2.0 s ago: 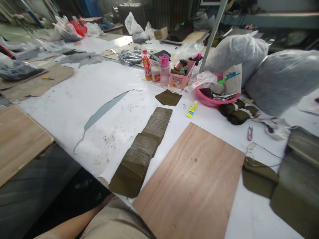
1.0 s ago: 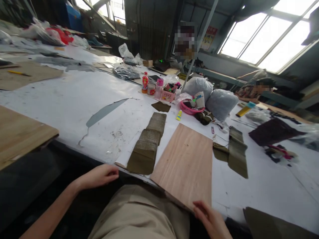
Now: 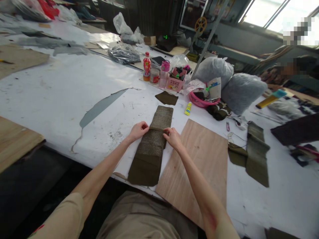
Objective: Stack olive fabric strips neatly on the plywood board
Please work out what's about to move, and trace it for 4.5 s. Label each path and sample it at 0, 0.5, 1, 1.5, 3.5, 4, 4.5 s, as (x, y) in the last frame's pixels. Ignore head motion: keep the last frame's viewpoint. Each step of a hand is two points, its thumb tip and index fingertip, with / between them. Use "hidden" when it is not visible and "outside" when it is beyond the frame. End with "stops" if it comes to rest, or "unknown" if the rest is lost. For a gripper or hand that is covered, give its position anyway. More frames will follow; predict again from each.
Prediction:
olive fabric strip stack: (149, 157) (148, 157) (148, 155) (150, 154) (191, 174) stops
olive fabric strip stack: (161, 119) (161, 119) (161, 119) (161, 119) (157, 130) (155, 131) (159, 127)
left hand: (149, 128)/(148, 129) (150, 132)/(151, 127) (145, 129)/(145, 124) (145, 140)/(146, 130) (161, 109)/(162, 107) (167, 107)/(162, 108) (162, 112)/(161, 110)
right hand: (165, 134)/(164, 131) (164, 134)/(163, 132) (159, 145)/(160, 140) (158, 155)/(162, 143) unknown

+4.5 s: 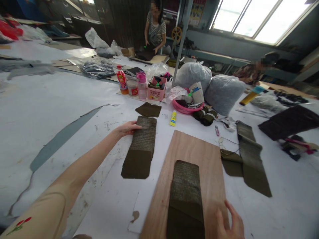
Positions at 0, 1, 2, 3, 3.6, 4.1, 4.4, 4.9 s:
olive fabric strip stack: (186, 201) (183, 202) (183, 230) (183, 230) (183, 230) (183, 230) (183, 228) outside
olive fabric strip stack: (141, 147) (139, 146) (139, 146) (186, 163) (190, 161) (190, 159) (190, 157) (190, 163)
left hand: (142, 129)/(143, 125) (132, 136)/(134, 126) (133, 136)/(136, 126) (186, 140)/(186, 139) (183, 158)/(183, 155) (184, 156)/(184, 153) (185, 155)/(185, 152) (186, 166)/(186, 158)
right hand: (218, 205)/(223, 197) (186, 192)/(185, 182) (153, 162)/(160, 147) (196, 170)/(196, 167) (201, 165)/(197, 165) (192, 180)/(192, 178) (196, 191)/(194, 189) (205, 209)/(203, 196)

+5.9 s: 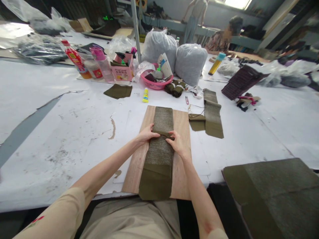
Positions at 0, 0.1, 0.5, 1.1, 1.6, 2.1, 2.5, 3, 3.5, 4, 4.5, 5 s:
left hand: (161, 135)/(160, 126) (161, 136)/(159, 126) (160, 136)/(159, 127) (158, 133)/(154, 125) (160, 138)/(162, 138) (163, 140)/(162, 141) (165, 142)/(165, 143) (166, 143)/(166, 143) (166, 143)/(165, 143) (166, 142)/(166, 140) (159, 134)/(162, 133) (158, 129)/(158, 123)
right hand: (167, 139)/(169, 134) (166, 139)/(169, 134) (171, 140)/(172, 135) (173, 141)/(171, 136) (173, 140)/(172, 137) (175, 138)/(174, 136) (174, 139)/(172, 138) (174, 138)/(172, 139) (176, 135)/(174, 137) (174, 137)/(173, 136) (178, 135)/(175, 134) (168, 164)/(166, 158)

